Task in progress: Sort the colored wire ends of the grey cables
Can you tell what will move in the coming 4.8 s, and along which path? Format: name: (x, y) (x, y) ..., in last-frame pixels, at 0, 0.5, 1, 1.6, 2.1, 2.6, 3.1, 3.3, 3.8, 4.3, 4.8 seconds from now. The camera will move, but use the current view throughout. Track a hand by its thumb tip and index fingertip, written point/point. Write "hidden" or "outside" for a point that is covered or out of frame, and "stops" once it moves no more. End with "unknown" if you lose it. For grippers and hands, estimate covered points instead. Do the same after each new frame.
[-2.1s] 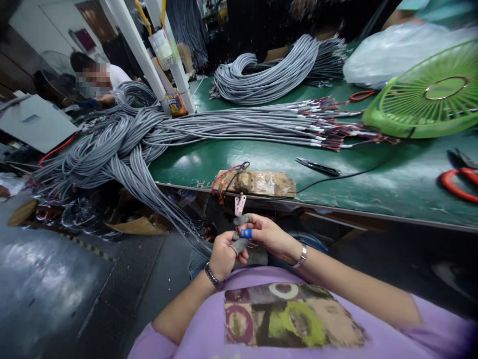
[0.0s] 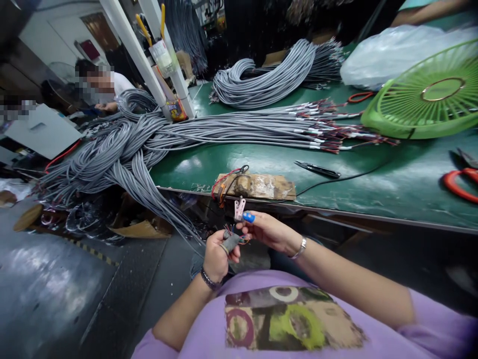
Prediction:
grey cable with fanned colored wire ends: (235, 235) (234, 228) (238, 227) (234, 232) (233, 231) (236, 225) (236, 230) (235, 233) (242, 243) (243, 243) (235, 230)
left hand: (237, 234)/(236, 244) (237, 226)/(237, 235) (242, 224)/(243, 233) (238, 231)/(237, 241) (234, 230)/(233, 240) (241, 222)/(238, 231) (240, 227)/(238, 236) (241, 233)/(239, 242) (252, 242)/(247, 248) (253, 242)/(248, 249) (240, 231)/(241, 236)
right hand: (243, 216)/(241, 219) (243, 194)/(236, 207) (240, 194)/(235, 205) (242, 212)/(238, 221) (244, 222)/(245, 227) (243, 192)/(236, 207) (247, 197)/(241, 214) (247, 219)/(249, 232) (238, 231)/(246, 234) (240, 236)/(246, 237) (250, 203)/(246, 217)

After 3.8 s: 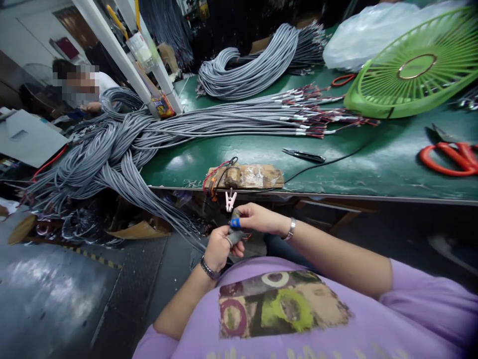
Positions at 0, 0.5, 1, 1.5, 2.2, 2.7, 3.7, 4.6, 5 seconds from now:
grey cable with fanned colored wire ends: (235, 233) (236, 233) (228, 222) (227, 217) (225, 220) (226, 216) (230, 224) stops
left hand: (245, 231)/(241, 238) (245, 232)/(241, 239) (232, 222)/(234, 228) (233, 216)/(235, 222) (231, 220)/(233, 227) (231, 217)/(232, 221) (240, 226)/(239, 232) (235, 225)/(236, 230) (235, 226)/(234, 232)
right hand: (230, 223)/(239, 225) (233, 227)/(239, 228) (241, 195)/(239, 208) (235, 189)/(228, 202) (234, 188)/(226, 199) (231, 188)/(227, 200) (236, 213)/(237, 221) (237, 205)/(239, 217) (229, 222)/(235, 225)

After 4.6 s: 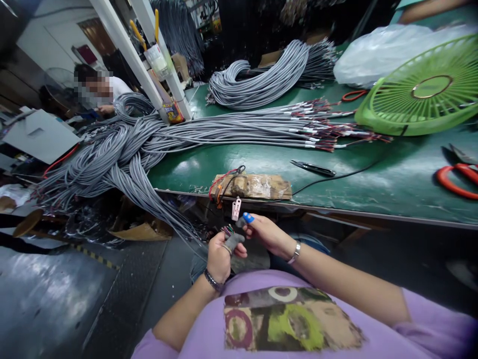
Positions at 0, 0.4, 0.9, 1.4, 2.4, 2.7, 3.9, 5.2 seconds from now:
grey cable with fanned colored wire ends: (232, 231) (232, 233) (228, 232) (229, 234) (229, 227) (232, 224) (227, 224) (224, 226)
left hand: (240, 234)/(241, 240) (239, 235)/(238, 241) (235, 235)/(235, 240) (237, 237)/(237, 242) (237, 227)/(241, 233) (240, 226)/(242, 232) (235, 225)/(238, 230) (230, 227)/(234, 233)
right hand: (243, 214)/(243, 226) (234, 231)/(240, 234) (233, 231)/(235, 230) (229, 231)/(236, 234) (236, 196)/(231, 208) (237, 196)/(232, 208) (238, 195)/(233, 207) (243, 205)/(239, 215)

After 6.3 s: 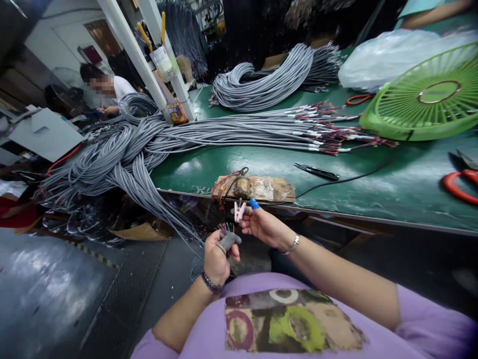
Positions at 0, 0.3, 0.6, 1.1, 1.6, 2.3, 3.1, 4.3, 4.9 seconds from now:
grey cable with fanned colored wire ends: (226, 230) (227, 225) (229, 223) (228, 227) (230, 224) (230, 228) (211, 191) hidden hidden
bunch of grey cables with white sleeves and red wire ends: hidden hidden hidden hidden hidden hidden hidden (265, 147) (251, 163)
left hand: (235, 233)/(237, 240) (234, 229)/(236, 233) (237, 225)/(238, 231) (235, 230)/(238, 237) (237, 228)/(239, 235) (238, 233)/(240, 239) (213, 195)/(213, 191) (195, 153)/(194, 148) (184, 185)/(186, 182)
right hand: (246, 199)/(237, 213) (238, 202)/(233, 213) (240, 198)/(236, 208) (244, 197)/(233, 209) (241, 199)/(235, 208) (246, 199)/(236, 210) (273, 163)/(272, 168) unknown

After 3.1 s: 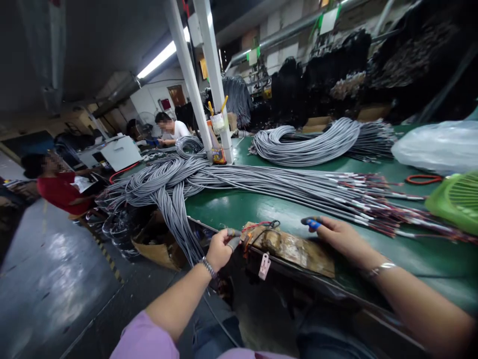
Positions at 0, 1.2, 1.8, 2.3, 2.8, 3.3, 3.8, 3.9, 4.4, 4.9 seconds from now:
bunch of grey cables with white sleeves and red wire ends: hidden (301, 203) (283, 218) (291, 212) (312, 226) (261, 233) (182, 226) (211, 227) (208, 246) (290, 298)
left hand: (239, 239)/(240, 235) (228, 192)/(227, 187) (212, 220)/(214, 217) (238, 211)/(234, 206) (268, 209)/(275, 194) (260, 246)/(257, 241) (204, 247)/(208, 256) (225, 260)/(221, 267) (225, 270)/(227, 271) (250, 302)/(245, 300)

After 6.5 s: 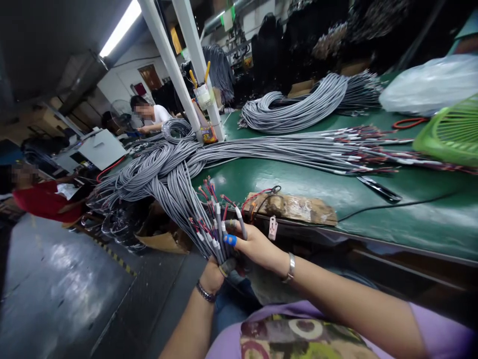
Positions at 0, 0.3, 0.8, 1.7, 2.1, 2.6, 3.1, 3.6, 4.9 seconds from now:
bunch of grey cables with white sleeves and red wire ends: (219, 239) (220, 240) (220, 242) (231, 246) (214, 241) (236, 242) (234, 244) (234, 245) (255, 254)
left hand: (237, 261)/(244, 263) (233, 264)/(244, 277) (227, 253)/(233, 248) (251, 268)/(253, 260) (227, 246)/(233, 262) (257, 258)/(261, 249) (255, 252)/(258, 244) (258, 261)/(253, 266) (275, 267)/(269, 276)
right hand: (224, 238)/(219, 232) (222, 246)/(218, 244) (228, 246)/(234, 250) (233, 252)/(244, 251) (237, 253)/(243, 262) (242, 271)/(254, 283) (246, 263)/(250, 265) (246, 269)/(248, 275) (265, 259)/(274, 258)

